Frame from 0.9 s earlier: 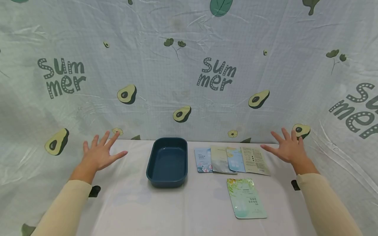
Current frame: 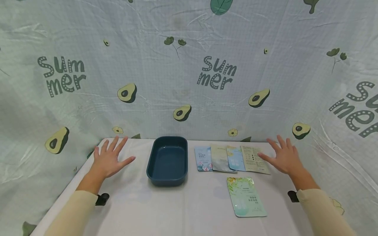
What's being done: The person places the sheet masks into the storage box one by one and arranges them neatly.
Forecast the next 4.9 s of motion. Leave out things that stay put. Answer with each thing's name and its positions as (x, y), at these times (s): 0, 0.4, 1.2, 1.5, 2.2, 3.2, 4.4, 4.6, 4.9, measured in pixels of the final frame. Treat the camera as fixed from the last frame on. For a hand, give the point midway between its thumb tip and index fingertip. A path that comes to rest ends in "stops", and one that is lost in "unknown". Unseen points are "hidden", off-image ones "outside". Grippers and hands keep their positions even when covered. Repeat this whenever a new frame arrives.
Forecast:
left hand: (129, 147) (133, 151) (142, 159) (144, 160) stops
right hand: (262, 148) (257, 153) (248, 164) (245, 169) (241, 177) (242, 182) (243, 181) stops

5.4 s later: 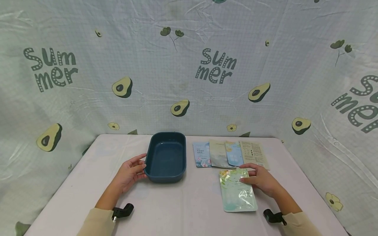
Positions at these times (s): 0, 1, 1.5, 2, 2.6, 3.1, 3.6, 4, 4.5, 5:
light green floral sheet mask packet: (237, 189) (225, 182) (218, 178) (212, 173) (202, 166) (194, 160) (187, 157) (181, 156) (175, 154) (171, 155)
right hand: (236, 174) (226, 166) (220, 162) (214, 157) (206, 151) (199, 147) (192, 144) (186, 142) (179, 141) (175, 141)

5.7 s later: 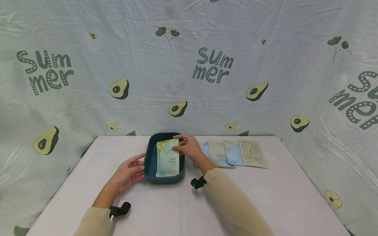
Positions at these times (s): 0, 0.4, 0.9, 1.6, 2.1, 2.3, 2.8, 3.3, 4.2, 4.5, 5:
right hand: (170, 143) (171, 146) (172, 144) (172, 146) (174, 145) (177, 144) (185, 146) (195, 149) (220, 152) (230, 149) (242, 144)

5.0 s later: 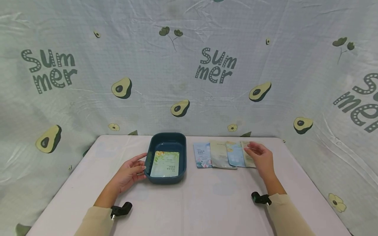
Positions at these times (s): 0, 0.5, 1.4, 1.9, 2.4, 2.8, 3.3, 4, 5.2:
right hand: (244, 145) (252, 140) (254, 140) (255, 142) (255, 145) (256, 145) (256, 145) (256, 144) (258, 146)

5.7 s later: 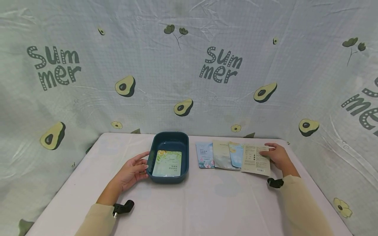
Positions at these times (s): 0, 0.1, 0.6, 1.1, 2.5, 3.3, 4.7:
beige sheet mask packet with printed text: (256, 160) (255, 161) (255, 162) (254, 164) (246, 170) (235, 173) (216, 172)
right hand: (260, 148) (261, 149) (258, 150) (257, 151) (251, 155) (240, 158) (220, 155)

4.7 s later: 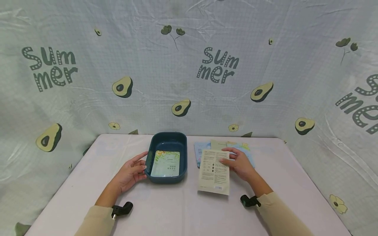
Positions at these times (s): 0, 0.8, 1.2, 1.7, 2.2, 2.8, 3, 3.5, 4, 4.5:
beige sheet mask packet with printed text: (214, 171) (206, 169) (202, 165) (194, 161) (186, 158) (178, 156) (176, 155) (170, 154) (168, 156) (167, 158)
right hand: (218, 155) (209, 152) (205, 148) (198, 144) (191, 141) (183, 140) (181, 138) (175, 138) (171, 139) (171, 142)

